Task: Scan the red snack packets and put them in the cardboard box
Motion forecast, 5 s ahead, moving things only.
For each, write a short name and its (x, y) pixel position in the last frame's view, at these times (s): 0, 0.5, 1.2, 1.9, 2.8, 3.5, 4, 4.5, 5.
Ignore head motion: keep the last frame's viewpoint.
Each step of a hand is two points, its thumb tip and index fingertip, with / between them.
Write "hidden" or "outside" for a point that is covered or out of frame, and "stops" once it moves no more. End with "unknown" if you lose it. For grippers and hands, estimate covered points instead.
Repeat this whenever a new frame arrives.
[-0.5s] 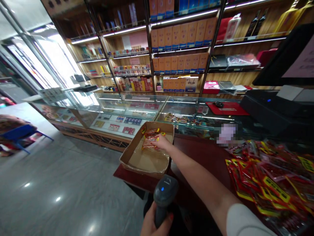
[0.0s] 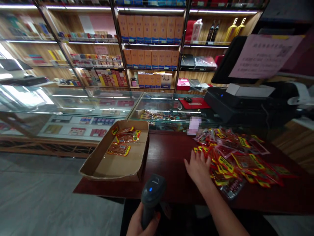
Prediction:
gray handheld barcode scanner: hidden (161, 193) (157, 191) (163, 192) (161, 192) (152, 193) (137, 199) (162, 192) (166, 194)
small red snack packet: hidden hidden (180, 163) (173, 163) (175, 156) (157, 145) (117, 150) stops
slim yellow-ended snack packet: hidden hidden (177, 153) (187, 165) (187, 165) (187, 165) (187, 165) (179, 160) (183, 165)
right hand: (186, 159)/(192, 150) (185, 166)/(194, 158) (185, 168)/(186, 161) (181, 166)/(179, 158) (179, 163)/(179, 161) (159, 149)/(157, 145) (128, 139)/(124, 136) (183, 168)/(186, 157) (185, 170)/(193, 159)

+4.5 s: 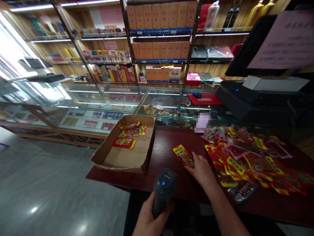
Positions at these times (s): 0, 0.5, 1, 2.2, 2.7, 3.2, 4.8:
gray handheld barcode scanner: (165, 186) (168, 189) (170, 187) (146, 190) hidden hidden (165, 187)
slim yellow-ended snack packet: (184, 157) (188, 162) (184, 159) (131, 136) (140, 140) stops
clear-edged red snack packet: hidden hidden hidden hidden (240, 144) (233, 145) (190, 160)
left hand: (173, 206)/(169, 203) (178, 208)/(172, 203) (176, 211)/(172, 199) (155, 206)/(151, 203) unknown
right hand: (188, 165)/(192, 154) (190, 168)/(199, 157) (189, 170)/(189, 161) (131, 140)/(133, 130) (236, 147)/(243, 141) (234, 146)/(235, 146) (184, 162)/(186, 159)

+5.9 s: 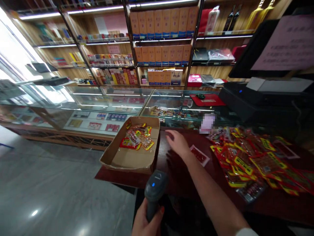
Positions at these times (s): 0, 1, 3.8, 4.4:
gray handheld barcode scanner: (156, 188) (177, 188) (179, 184) (173, 182)
red packet with white-bordered back: (199, 155) (194, 158) (136, 132) (136, 132)
large yellow-ended spicy strip packet: hidden hidden (242, 161) (191, 165)
left hand: (164, 204)/(159, 208) (185, 207)/(180, 198) (190, 203)/(182, 202) (183, 200)/(177, 196)
right hand: (167, 137)/(164, 131) (202, 157)/(199, 157) (233, 166)/(228, 164) (192, 170)/(197, 160)

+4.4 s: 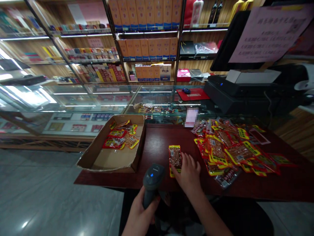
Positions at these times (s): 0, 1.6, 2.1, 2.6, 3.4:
large yellow-ended spicy strip packet: (175, 161) (113, 156) stops
large yellow-ended spicy strip packet: (242, 153) (242, 153) (244, 152) (250, 151) (178, 156)
right hand: (175, 166)/(180, 155) (187, 139)/(183, 132) (236, 150)/(260, 144) (248, 152)/(259, 149) (182, 160)/(185, 157)

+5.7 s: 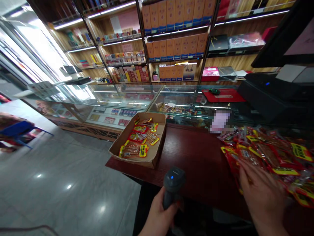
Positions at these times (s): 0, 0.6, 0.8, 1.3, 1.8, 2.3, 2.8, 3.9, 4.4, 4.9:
gray handheld barcode scanner: (174, 182) (172, 181) (177, 183) (177, 183) (160, 183) (177, 179) (173, 179) (178, 185) (164, 182) (171, 180)
yellow-ended spicy strip packet: hidden (195, 164) (195, 165) (197, 165) (137, 150) (135, 148) (135, 148) (135, 148) hidden hidden
yellow-ended spicy strip packet: hidden hidden hidden hidden hidden (248, 177) (212, 166) (203, 166) (147, 149) (149, 149)
yellow-ended spicy strip packet: (251, 166) (251, 166) (251, 166) (251, 166) (251, 166) (251, 166) (251, 166) (251, 166) (251, 166) (243, 158)
left hand: (180, 203)/(178, 194) (179, 201)/(176, 193) (180, 204)/(179, 194) (180, 205)/(180, 198) (169, 199)/(166, 195) (184, 198)/(180, 195) (182, 198)/(177, 192) (182, 206)/(181, 201) (170, 200)/(167, 194) (178, 198)/(175, 194)

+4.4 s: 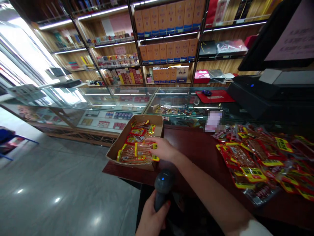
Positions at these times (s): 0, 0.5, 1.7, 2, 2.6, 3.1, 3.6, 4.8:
gray handheld barcode scanner: (164, 184) (171, 181) (171, 183) (170, 182) (158, 185) (161, 184) (175, 180) (169, 181)
yellow-ended spicy strip packet: (244, 164) (236, 153) (193, 160) (192, 159) (129, 156) (132, 155) stops
yellow-ended spicy strip packet: hidden hidden hidden hidden hidden hidden (232, 153) (202, 154)
left hand: (172, 201)/(168, 195) (179, 198)/(176, 194) (178, 200)/(174, 196) (177, 202)/(174, 196) (167, 201)/(163, 195) (169, 201)/(165, 195) (184, 197)/(179, 192) (177, 198)/(174, 193)
right hand: (150, 152)/(144, 142) (227, 155)/(232, 149) (199, 168)/(198, 158) (196, 166)/(197, 157) (134, 156)/(135, 150) (146, 155)/(131, 142) (226, 158)/(232, 149) (201, 153)/(202, 151)

